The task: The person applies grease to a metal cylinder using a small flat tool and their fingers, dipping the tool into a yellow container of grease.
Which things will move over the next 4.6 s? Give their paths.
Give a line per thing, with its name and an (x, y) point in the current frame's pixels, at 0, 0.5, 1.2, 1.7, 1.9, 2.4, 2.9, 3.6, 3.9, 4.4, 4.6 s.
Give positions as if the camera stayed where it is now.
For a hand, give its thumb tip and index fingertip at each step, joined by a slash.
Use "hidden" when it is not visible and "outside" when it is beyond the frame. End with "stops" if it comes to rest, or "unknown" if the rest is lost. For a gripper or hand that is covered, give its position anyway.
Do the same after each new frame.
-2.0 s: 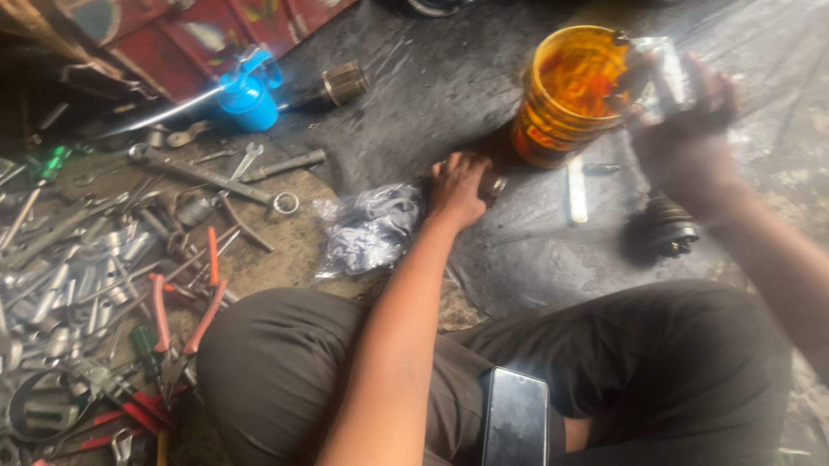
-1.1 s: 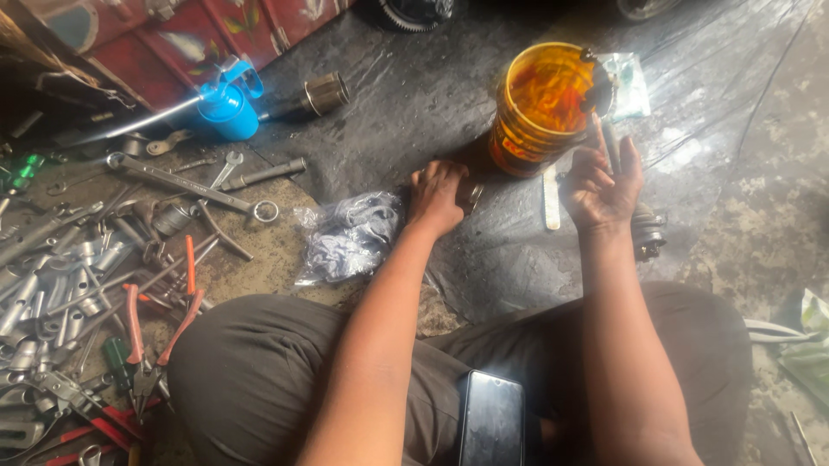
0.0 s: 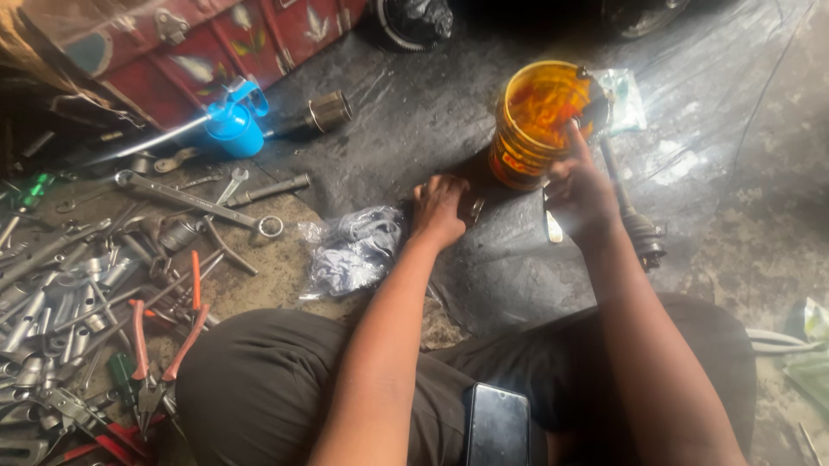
right hand: (562, 165)/(560, 125) (582, 165)/(579, 142) (539, 180)/(580, 118) (535, 205)/(574, 147) (562, 173)/(587, 140) (544, 189)/(590, 138) (599, 161)/(605, 112) (614, 161)/(586, 144) (617, 167)/(606, 153) (609, 157)/(618, 137) (639, 139)/(610, 102)

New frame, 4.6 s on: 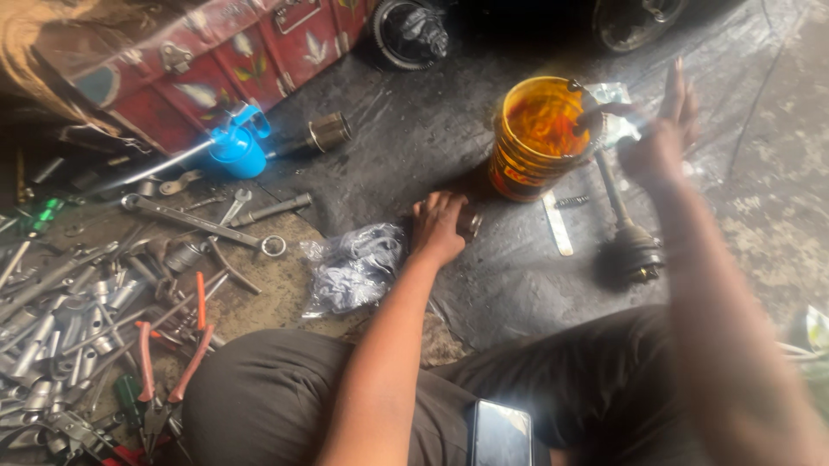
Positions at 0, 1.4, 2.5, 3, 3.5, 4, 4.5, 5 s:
short hollow metal cylinder: (465, 223) (467, 218) (466, 216) (466, 216) (476, 211) (495, 224) stops
left hand: (454, 232)/(463, 201) (459, 234)/(463, 199) (455, 228)/(461, 197) (465, 222)/(468, 202) (466, 226)/(480, 192) (475, 234)/(494, 195) (471, 225)/(495, 194) (493, 241)/(495, 196)
right hand: (635, 149)/(605, 113) (582, 152)/(556, 130) (626, 200)/(592, 155) (531, 240)/(513, 224) (528, 247)/(497, 219) (516, 242)/(506, 235) (519, 251)/(497, 234) (505, 245)/(503, 246)

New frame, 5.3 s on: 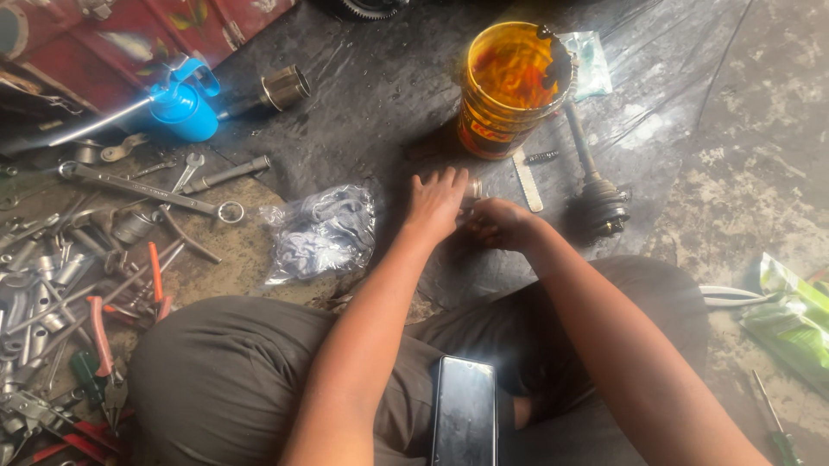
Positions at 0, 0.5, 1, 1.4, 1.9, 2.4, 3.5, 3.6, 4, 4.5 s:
short hollow metal cylinder: (466, 193) (461, 187) (458, 183) (458, 181) (459, 175) (461, 176) (458, 173) stops
left hand: (456, 211)/(464, 168) (439, 199)/(465, 162) (437, 201)/(448, 168) (453, 201)/(452, 154) (444, 180)/(458, 156) (464, 191)/(454, 152) (452, 196)/(459, 149) stops
right hand: (470, 213)/(470, 221) (477, 195)/(472, 198) (474, 193)/(466, 189) (474, 190)/(467, 190) (476, 188)/(472, 186) (477, 186)/(471, 184) (501, 176)/(489, 141) (514, 157)/(509, 120) (552, 132)/(560, 57) (568, 129)/(559, 72)

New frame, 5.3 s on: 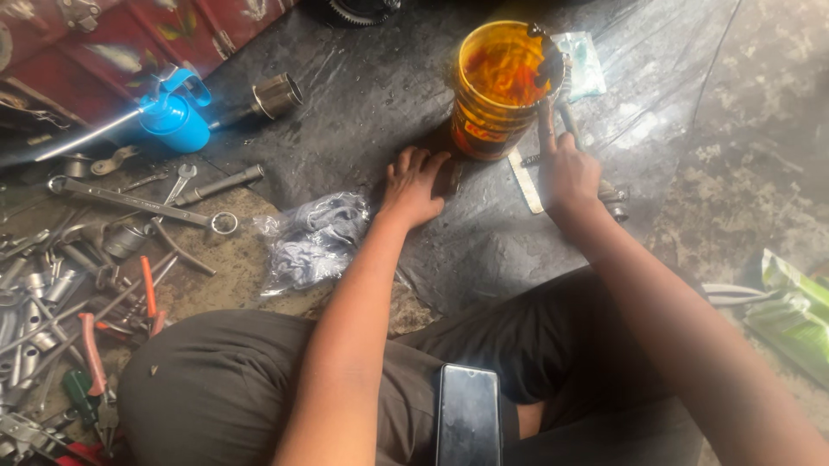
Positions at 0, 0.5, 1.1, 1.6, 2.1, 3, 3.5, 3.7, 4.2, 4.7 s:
short hollow metal cylinder: (444, 177) (446, 179) (447, 179) (451, 179) (448, 179) (449, 179) (447, 178) (449, 180) (463, 168) (463, 168)
left hand: (439, 203)/(443, 152) (440, 204)/(444, 155) (441, 203)/(446, 156) (443, 202)/(450, 154) (441, 202)/(447, 154) (437, 199)/(448, 156) (435, 197)/(446, 155) (437, 202)/(448, 156) (507, 141)/(452, 56) (526, 112)/(469, 33)
right hand: (556, 164)/(552, 110) (518, 114)/(522, 82) (556, 139)/(525, 95) (559, 167)/(543, 143) (537, 146)/(534, 69) (555, 162)/(557, 105) (566, 151)/(584, 163) (589, 116)/(585, 96) (559, 128)/(564, 116) (539, 113)/(534, 115)

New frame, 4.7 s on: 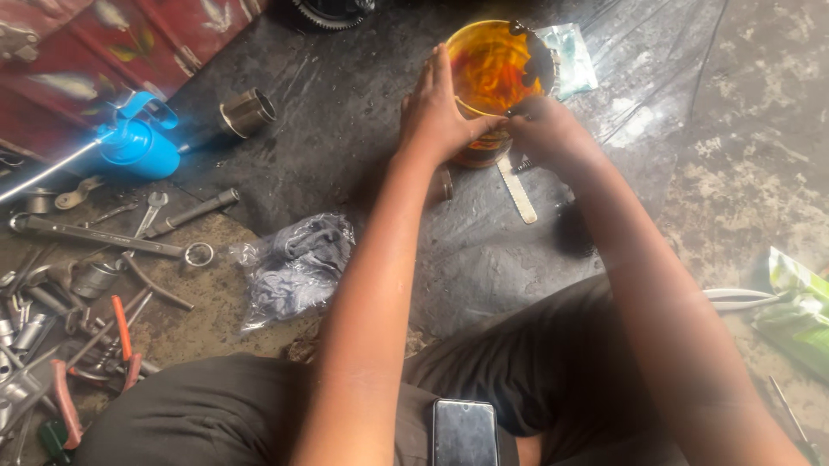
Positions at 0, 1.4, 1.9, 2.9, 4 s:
short hollow metal cylinder: (440, 184) (440, 184) (440, 184) (440, 184) (418, 201)
left hand: (502, 124)/(436, 41) (502, 129)/(435, 47) (495, 125)/(431, 46) (487, 122)/(429, 41) (404, 216)/(416, 177)
right hand: (515, 126)/(512, 127) (542, 170)/(526, 87) (547, 130)/(557, 93) (562, 165)/(563, 117) (480, 225)/(442, 198)

